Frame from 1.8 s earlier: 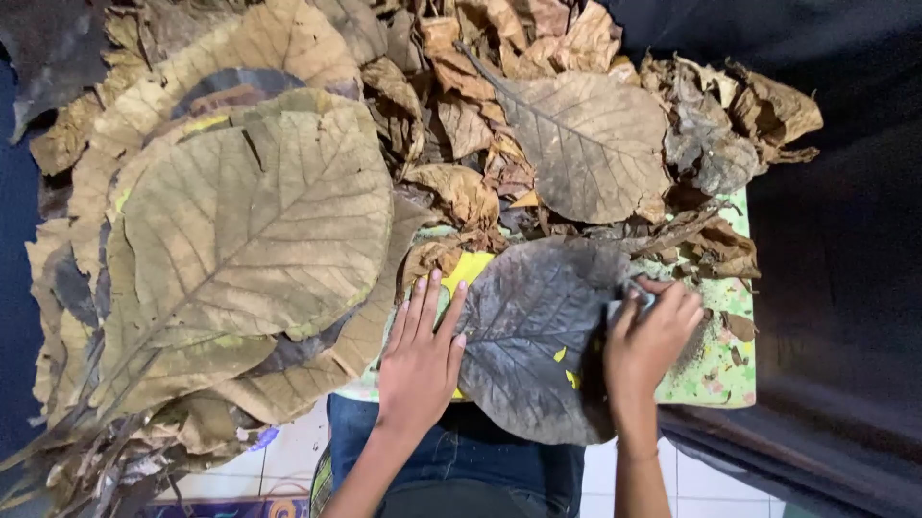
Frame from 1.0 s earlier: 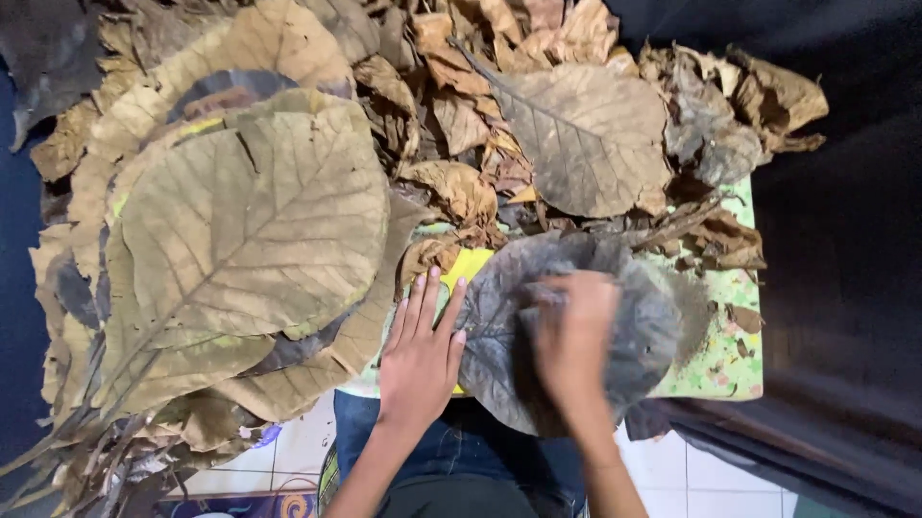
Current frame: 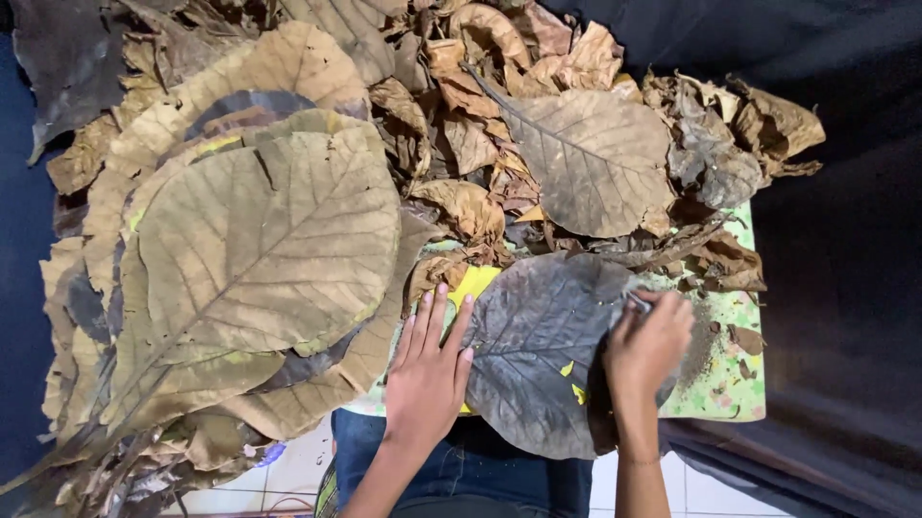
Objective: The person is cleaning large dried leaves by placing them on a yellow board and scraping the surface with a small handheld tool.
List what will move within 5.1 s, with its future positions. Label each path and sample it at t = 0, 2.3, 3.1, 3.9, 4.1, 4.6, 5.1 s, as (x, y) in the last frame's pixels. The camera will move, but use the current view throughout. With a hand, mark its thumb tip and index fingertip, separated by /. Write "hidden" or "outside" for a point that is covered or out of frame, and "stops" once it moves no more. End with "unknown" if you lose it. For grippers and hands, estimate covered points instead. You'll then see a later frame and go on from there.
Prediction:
small gray scrubbing pad: (638, 304) hidden (674, 339) (685, 354) (684, 355) (685, 352) (691, 351)
large gray leaf: (556, 354) (231, 268) (255, 255) stops
tan heart-shaped leaf: (591, 160) (591, 160) (591, 160) (591, 160) (581, 174) (588, 168) (637, 231)
left hand: (469, 350)/(465, 297) (90, 353)/outside (206, 293)/(121, 230) (514, 144)/(509, 95) (503, 143)/(512, 100) (510, 113)/(510, 84) (484, 249)/(484, 246)

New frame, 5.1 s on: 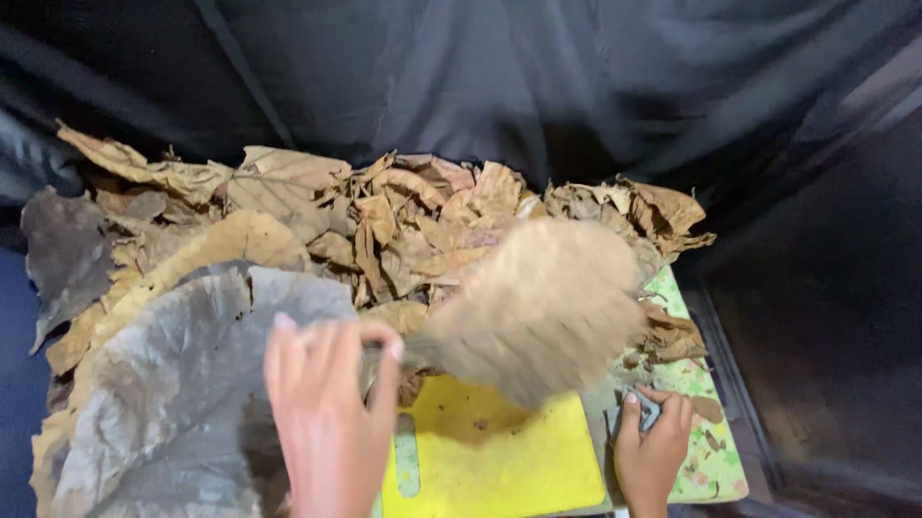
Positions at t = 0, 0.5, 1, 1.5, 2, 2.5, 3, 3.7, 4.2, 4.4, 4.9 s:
small gray scrubbing pad: (644, 410) (639, 401) (587, 439) (558, 447) (506, 451) (473, 469) (575, 434) (553, 436) (562, 404) (508, 421) (576, 388)
tan heart-shaped leaf: (540, 314) (523, 437) (529, 451) (528, 442) (533, 435) (530, 438) stops
left hand: (391, 354)/(386, 352) (419, 485)/(409, 477) (449, 459)/(433, 415) (453, 452)/(432, 402) (463, 459)/(434, 402) (447, 453)/(434, 403) stops
right hand: (630, 402)/(641, 398) (629, 394)/(637, 388) (577, 419)/(585, 415) (553, 453)/(555, 444) (503, 466)/(501, 455) (476, 479)/(474, 466) (571, 439)/(574, 428) (553, 437)/(549, 428) (562, 408)/(563, 395) (512, 428)/(509, 415) (572, 396)/(576, 381)

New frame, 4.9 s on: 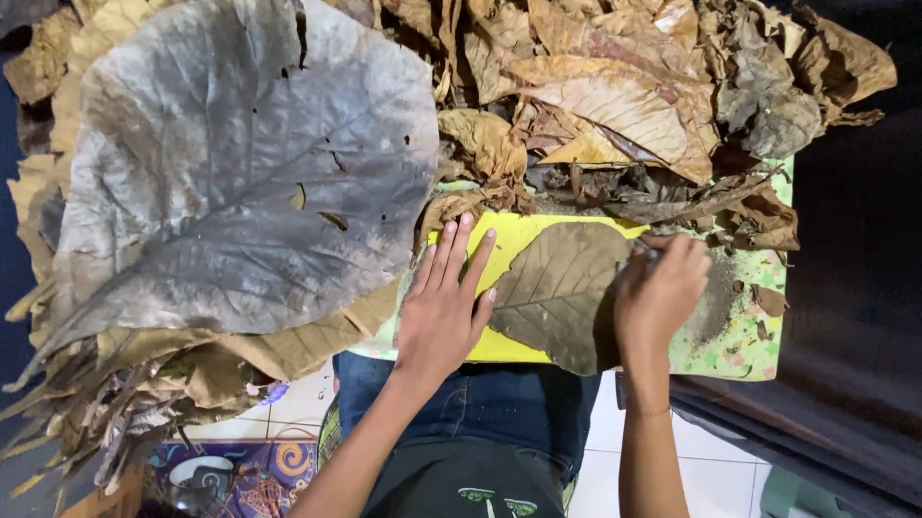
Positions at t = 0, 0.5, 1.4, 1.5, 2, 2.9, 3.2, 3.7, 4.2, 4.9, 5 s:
small gray scrubbing pad: (645, 253) (587, 246) (574, 276) (595, 274) (627, 288) (707, 286) (701, 282) (692, 275) (683, 269) (708, 298) (708, 300)
tan heart-shaped leaf: (566, 292) (573, 292) (564, 289) (568, 287) (566, 289) (569, 299) (538, 252) (184, 154) (184, 145) (236, 158) (236, 158)
left hand: (490, 286)/(493, 229) (493, 288)/(496, 231) (490, 283)/(492, 228) (491, 282)/(495, 226) (490, 282)/(491, 226) (489, 298)/(490, 289) (405, 282)/(406, 266) (145, 221)/(60, 154) (172, 208)/(90, 127) (578, 106)/(592, 45) (576, 99)/(604, 31)
right hand: (637, 259)/(650, 246) (578, 258)/(585, 243) (571, 270)/(578, 264) (579, 279)/(591, 272) (618, 284)/(627, 279) (700, 276)/(708, 271) (690, 276)/(702, 270) (661, 255)/(675, 254) (667, 259)/(683, 262) (699, 288)/(715, 286) (697, 288)/(715, 286)

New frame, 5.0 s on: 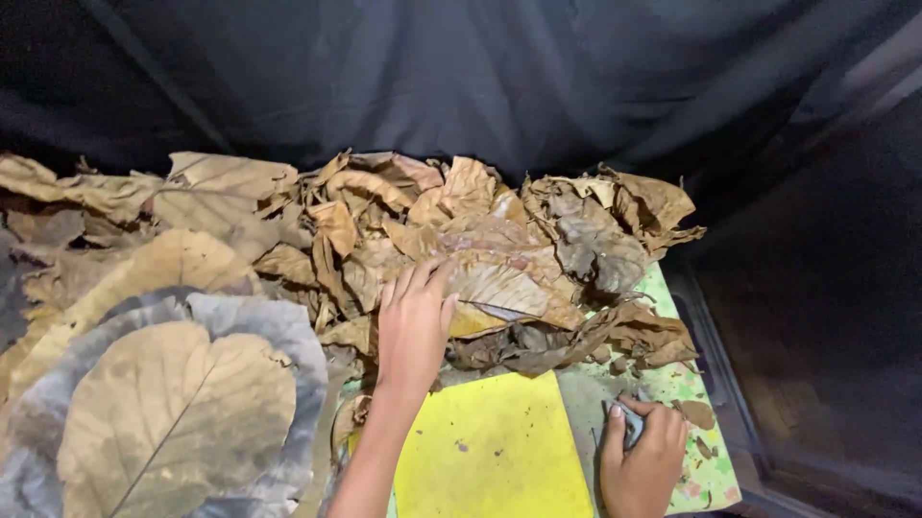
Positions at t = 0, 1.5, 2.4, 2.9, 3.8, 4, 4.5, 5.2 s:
small gray scrubbing pad: (627, 423) (625, 427) (484, 456) (448, 466) (532, 430) (582, 428) (585, 437) (590, 442)
narrow golden-orange leaf: (493, 283) (513, 463) (487, 469) (502, 458) (492, 464) (495, 458) (492, 445) (498, 470)
left hand: (451, 303)/(452, 259) (458, 502)/(462, 501) (442, 502)/(430, 439) (438, 500)/(426, 437) (436, 499)/(420, 437) (436, 502)/(422, 437) (482, 478)/(471, 444) (436, 470)/(428, 436)
right hand: (614, 415)/(628, 409) (614, 418)/(623, 414) (488, 485)/(482, 456) (447, 497)/(446, 470) (531, 442)/(530, 427) (579, 424)/(583, 418) (580, 428)/(583, 421) (585, 431)/(588, 423)

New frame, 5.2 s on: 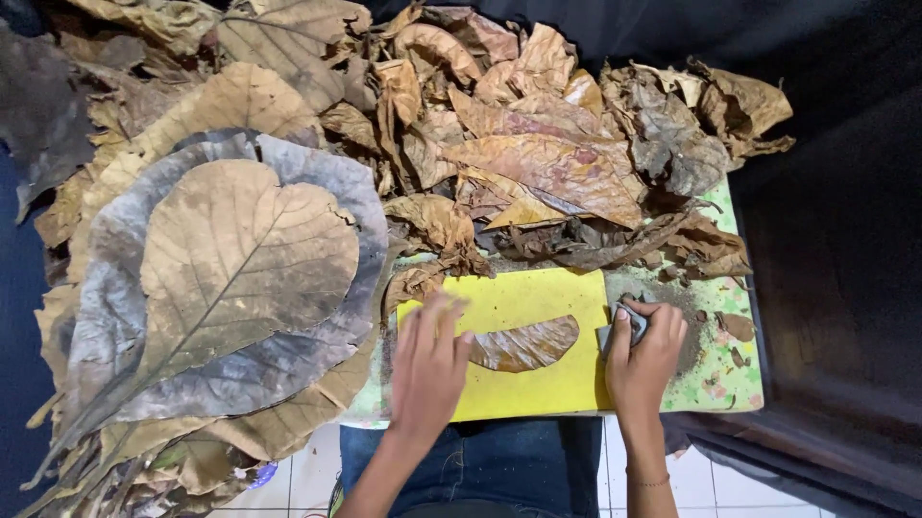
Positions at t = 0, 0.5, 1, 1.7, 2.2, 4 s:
small gray scrubbing pad: (627, 325) (500, 319) (482, 328) (516, 326) (628, 313) (620, 318)
narrow golden-orange leaf: (521, 345) (525, 337) (531, 332) (527, 334) (526, 342) (110, 250)
left hand: (471, 329)/(466, 299) (470, 330)/(458, 274) (469, 329)/(463, 272) (473, 329)/(462, 275) (471, 330)/(459, 275) (261, 310)/(180, 268)
right hand: (623, 314)/(628, 308) (494, 338)/(499, 315) (484, 340)/(483, 320) (520, 340)/(521, 323) (623, 311)/(627, 310) (607, 314)/(616, 318)

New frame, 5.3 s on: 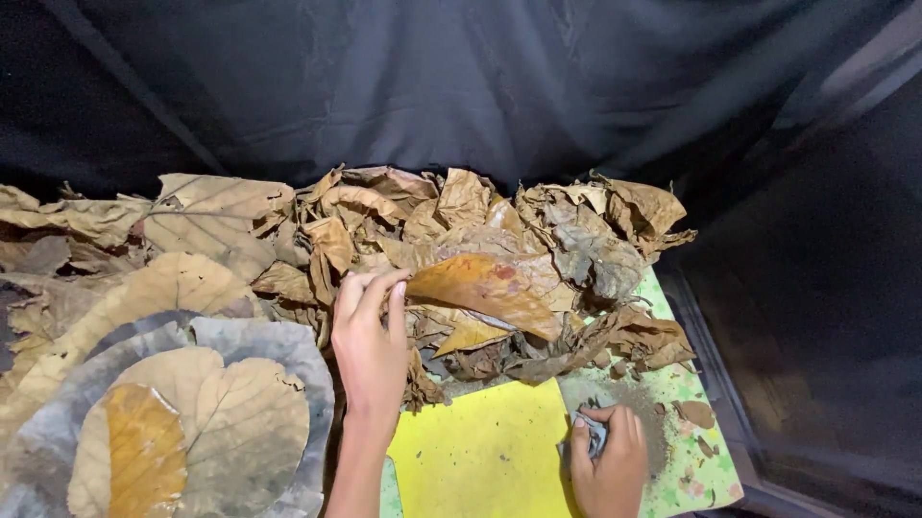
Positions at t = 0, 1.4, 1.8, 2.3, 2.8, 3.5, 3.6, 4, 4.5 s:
small gray scrubbing pad: (588, 433) (559, 459) (431, 455) (521, 415) (544, 413) (532, 411) (508, 421) (510, 422) (546, 409)
narrow reddish-brown mottled leaf: (483, 288) (502, 436) (512, 423) (501, 435) (495, 438) (501, 437) stops
left hand: (401, 292)/(405, 276) (420, 505)/(397, 457) (416, 484)/(398, 429) (417, 484)/(402, 429) (418, 491)/(394, 434) (421, 497)/(407, 433) stops
right hand: (581, 425)/(587, 423) (551, 444)/(556, 433) (433, 485)/(427, 460) (524, 419)/(519, 403) (543, 403)/(544, 404) (520, 430)/(504, 389) (499, 439)/(471, 408) (502, 443)/(477, 416) (524, 424)/(509, 384)

